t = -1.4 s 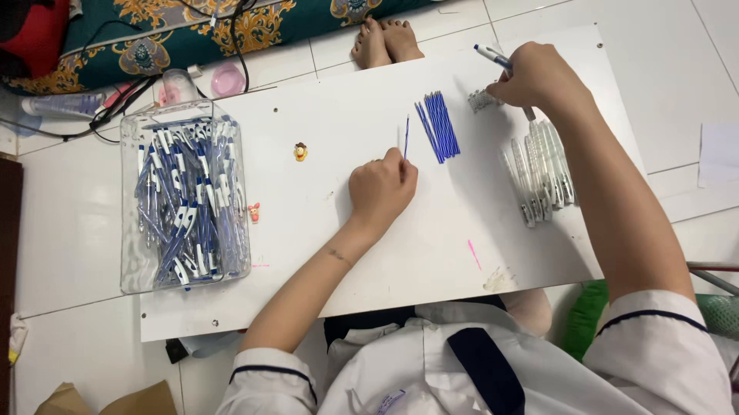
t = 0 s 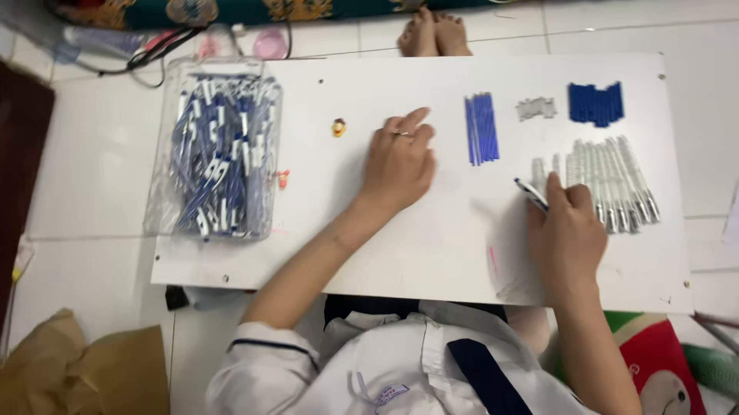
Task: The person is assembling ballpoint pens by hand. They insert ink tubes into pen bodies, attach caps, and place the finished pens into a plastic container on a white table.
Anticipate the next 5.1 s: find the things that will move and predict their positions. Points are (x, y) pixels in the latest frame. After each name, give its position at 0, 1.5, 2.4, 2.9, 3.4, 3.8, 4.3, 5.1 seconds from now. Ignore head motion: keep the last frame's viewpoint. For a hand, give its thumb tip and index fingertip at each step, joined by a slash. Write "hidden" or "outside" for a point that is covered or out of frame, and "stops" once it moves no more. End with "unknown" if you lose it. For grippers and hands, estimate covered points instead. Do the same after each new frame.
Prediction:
blue and white ballpoint pen: (535, 196) (501, 245) (500, 246) (497, 248) (497, 249) (496, 248) (496, 246) (524, 186)
clear pen barrel: (555, 171) (537, 196) stops
bunch of blue and white pens: hidden (205, 167) (154, 147) (144, 123) (164, 115) (323, 151) (313, 141) (305, 152)
left hand: (427, 152)/(430, 137) (235, 190)/(188, 179) (174, 170)/(154, 169) (157, 160)/(137, 149) (185, 160)/(147, 136) (336, 181)/(314, 157) (324, 168)/(296, 156) (410, 133)/(404, 97)
right hand: (535, 206)/(553, 176) (498, 216)/(492, 215) (494, 218)/(491, 216) (492, 219)/(488, 219) (492, 218)/(488, 219) (492, 220)/(487, 218) (489, 218)/(487, 217) (487, 150)/(467, 139)

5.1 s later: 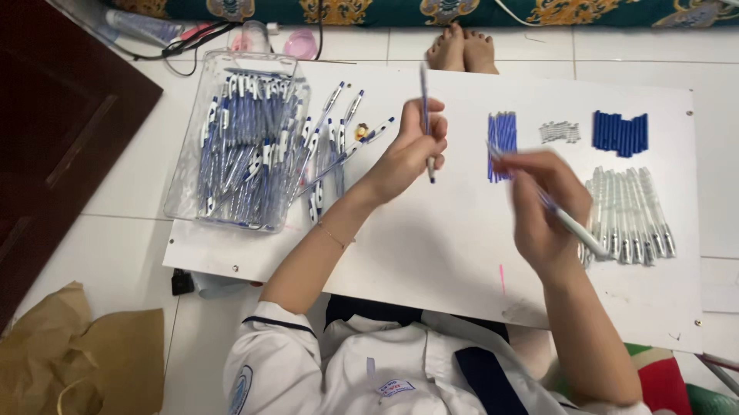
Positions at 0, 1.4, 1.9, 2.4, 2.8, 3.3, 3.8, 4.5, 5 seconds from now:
blue and white ballpoint pen: (552, 207) (535, 184) (521, 196) (537, 187) (484, 205) (502, 207) (498, 207) (538, 197) (647, 171)
clear-barrel pen with white clip: (426, 121) (425, 131) (439, 142) (442, 149) (420, 136) (418, 134) (418, 133) (429, 207) (423, 206)
dark blue pen plunger: hidden hidden hidden hidden hidden (472, 162) (468, 160) (480, 174) (614, 150)
left hand: (439, 142)/(438, 107) (430, 143)/(448, 124) (443, 155)/(461, 138) (447, 159)/(464, 144) (432, 147)/(446, 129) (424, 136)/(426, 129) (427, 131)/(420, 124) (459, 185)/(471, 189) (454, 166)/(460, 174)
right hand: (518, 167)/(499, 154) (487, 167)/(481, 163) (466, 176)/(467, 174) (481, 172)/(473, 171) (462, 172)/(464, 163) (479, 158)/(474, 170) (471, 162)/(474, 166) (492, 149)/(491, 152) (634, 119)/(625, 115)

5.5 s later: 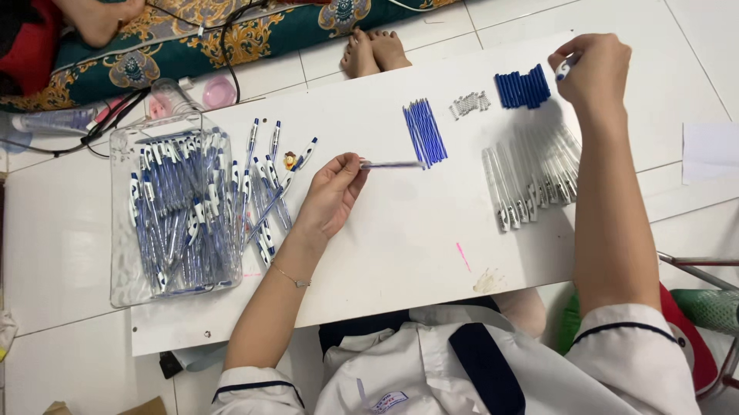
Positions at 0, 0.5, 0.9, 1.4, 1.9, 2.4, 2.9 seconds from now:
blue and white ballpoint pen: (566, 67) (570, 70) (535, 99) (447, 157) (511, 132) (453, 163) (488, 113)
clear-barrel pen with white clip: (390, 165) (391, 157) (380, 151) (413, 118) (490, 68) (410, 109) (471, 93)
dark blue pen plunger: (529, 97) (551, 85) (547, 86) (539, 88) stops
blue ink refill: hidden hidden hidden (383, 166) (396, 164) (394, 168) (385, 138)
left hand: (356, 159)/(355, 158) (360, 161)/(362, 160) (357, 160)/(362, 160) (372, 169)/(391, 172) (384, 179)/(395, 179) (393, 188)/(400, 186) (381, 166)/(375, 177)
right hand: (558, 61)/(556, 59) (558, 61)/(553, 63) (499, 84)/(503, 69) (392, 131)/(392, 131) (476, 82)/(468, 84) (393, 137)/(394, 133) (482, 110)/(480, 110)

